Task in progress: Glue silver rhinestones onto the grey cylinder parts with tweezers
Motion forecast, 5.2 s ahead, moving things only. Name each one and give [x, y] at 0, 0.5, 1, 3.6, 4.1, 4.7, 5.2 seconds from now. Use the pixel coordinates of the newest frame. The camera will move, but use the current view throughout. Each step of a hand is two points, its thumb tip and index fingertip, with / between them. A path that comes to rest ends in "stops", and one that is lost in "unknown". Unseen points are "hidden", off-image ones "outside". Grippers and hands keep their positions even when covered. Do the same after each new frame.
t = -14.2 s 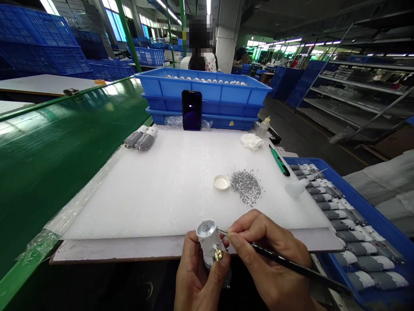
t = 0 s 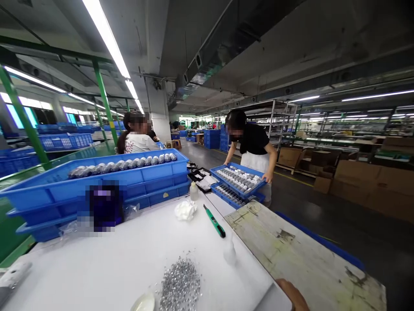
black tweezers: hidden hidden hidden hidden outside [247, 270] [253, 234]
translucent needle-tip glue bottle: [230, 253] [230, 253] [230, 253] [230, 253] [230, 253] [233, 251] [235, 224]
grey and white cylinder part: [12, 281] [12, 281] [12, 281] outside outside outside [65, 281]

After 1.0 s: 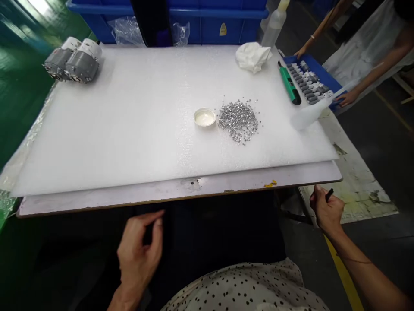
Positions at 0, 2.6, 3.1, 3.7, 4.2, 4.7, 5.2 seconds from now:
black tweezers: hidden hidden [357, 179] [318, 129] [370, 93] [369, 89] outside
translucent needle-tip glue bottle: [309, 115] [309, 115] [309, 115] [309, 106] [344, 71] [337, 73] [379, 79]
crumpled white tissue: [252, 57] [252, 57] [252, 57] [252, 57] [256, 47] [307, 19] [317, 65]
grey and white cylinder part: [84, 61] [22, 29] [15, 8] outside hidden hidden hidden
left hand: [159, 222]/[161, 217] [35, 36]/[20, 33] unknown

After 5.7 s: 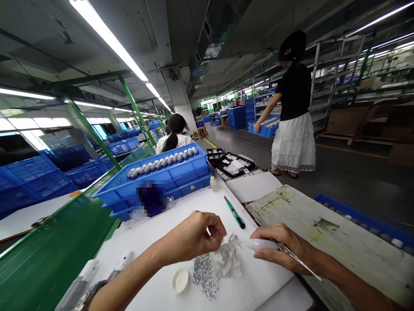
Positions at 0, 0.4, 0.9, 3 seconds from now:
black tweezers: [296, 259] [298, 262] [299, 265] [271, 188]
crumpled white tissue: [226, 257] [222, 255] [220, 256] [197, 199]
left hand: [219, 241]/[225, 242] [215, 239]/[226, 241] [214, 241]/[218, 241] [154, 200]/[146, 201]
right hand: [254, 255]/[254, 252] [254, 254]/[252, 248] [257, 255]/[254, 246] [246, 180]/[249, 189]

